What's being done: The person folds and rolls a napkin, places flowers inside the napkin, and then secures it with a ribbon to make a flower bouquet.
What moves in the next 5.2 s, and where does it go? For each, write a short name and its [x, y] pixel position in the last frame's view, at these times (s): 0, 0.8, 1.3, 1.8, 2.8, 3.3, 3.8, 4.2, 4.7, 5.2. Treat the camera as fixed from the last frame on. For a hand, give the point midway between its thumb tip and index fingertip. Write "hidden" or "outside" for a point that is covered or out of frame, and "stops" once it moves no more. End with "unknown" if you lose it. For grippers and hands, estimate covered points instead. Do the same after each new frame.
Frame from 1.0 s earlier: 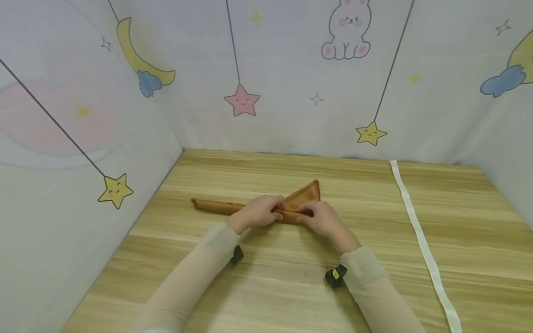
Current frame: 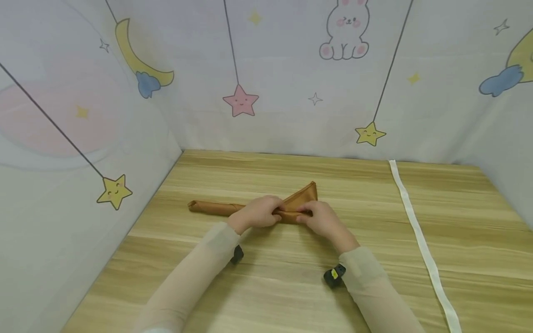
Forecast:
brown satin napkin: [261, 212] [256, 213] [254, 212] [249, 212] stops

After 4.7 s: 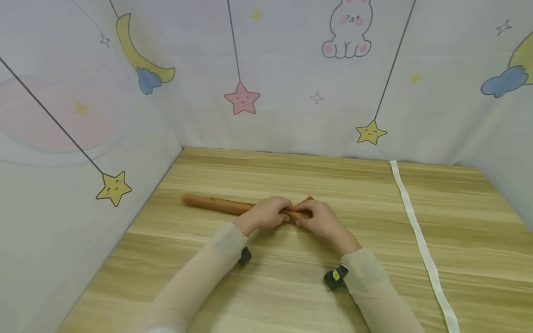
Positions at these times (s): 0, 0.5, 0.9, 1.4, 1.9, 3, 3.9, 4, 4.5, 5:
brown satin napkin: [247, 209] [247, 209] [247, 209] [246, 210] [247, 210] [249, 206] [255, 202] [257, 202] [264, 200] [272, 202]
left hand: [286, 215] [285, 216] [284, 215] [284, 213] [285, 217] [286, 214] [288, 218] [289, 220] [289, 224] [290, 228]
right hand: [289, 214] [290, 213] [290, 215] [290, 216] [290, 213] [291, 211] [291, 225] [292, 228] [293, 236] [295, 240]

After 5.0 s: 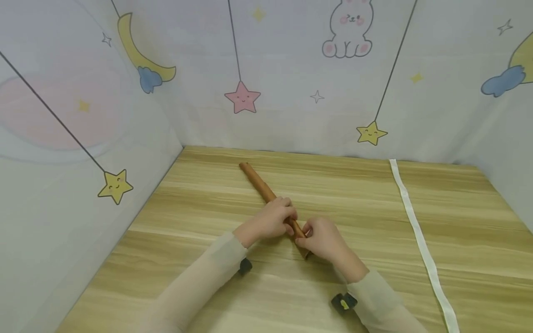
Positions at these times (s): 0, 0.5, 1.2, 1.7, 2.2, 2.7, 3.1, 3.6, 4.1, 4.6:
brown satin napkin: [272, 200] [282, 203] [296, 206] [303, 208] [316, 214] [320, 216] stops
left hand: [290, 226] [293, 229] [298, 232] [303, 234] [313, 241] [319, 247] stops
right hand: [295, 238] [297, 244] [301, 250] [304, 252] [315, 260] [317, 264] [340, 247] [404, 228] [411, 237] [404, 231]

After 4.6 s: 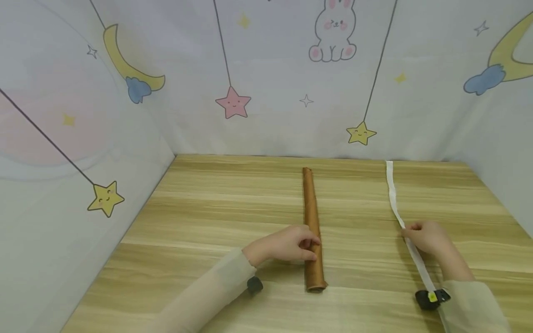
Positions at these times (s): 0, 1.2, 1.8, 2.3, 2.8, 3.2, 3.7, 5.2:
white ribbon: [407, 237] [378, 243] [364, 245] [356, 238] [347, 227] [337, 225] [331, 220] [321, 192]
left hand: [313, 251] [339, 237] [335, 251] [320, 241] [294, 225] [276, 221] [267, 215] [249, 188]
right hand: [396, 231] [344, 247] [341, 248] [349, 242] [361, 232] [363, 229] [364, 226] [381, 198]

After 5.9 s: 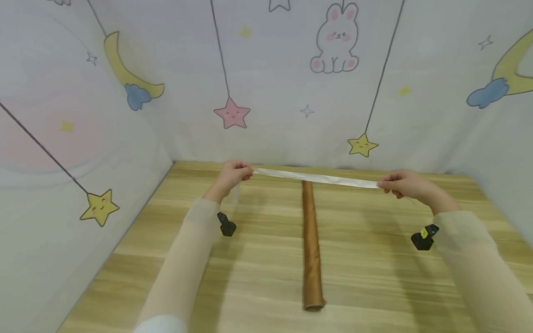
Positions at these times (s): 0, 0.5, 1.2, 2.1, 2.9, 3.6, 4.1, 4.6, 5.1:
white ribbon: [317, 179] [316, 176] [311, 172] [310, 174] [308, 176] [308, 177] [307, 176] [306, 179] [306, 186]
right hand: [373, 188] [367, 181] [356, 175] [351, 176] [354, 185] [355, 184] [353, 183] [353, 185] [357, 190]

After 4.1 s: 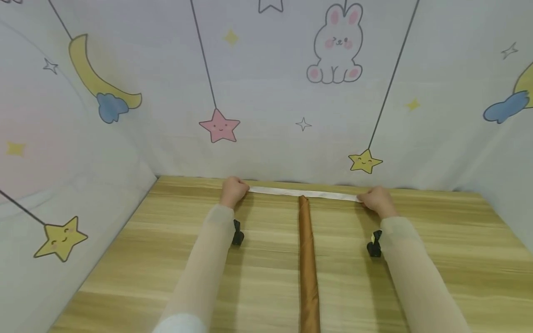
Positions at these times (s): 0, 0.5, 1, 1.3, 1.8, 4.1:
white ribbon: [304, 193] [303, 197] [303, 204] [303, 209] [304, 217] [309, 234]
left hand: [242, 189] [238, 192] [239, 198] [237, 201] [235, 210] [254, 244]
right hand: [354, 201] [355, 204] [359, 210] [361, 215] [363, 221] [349, 252]

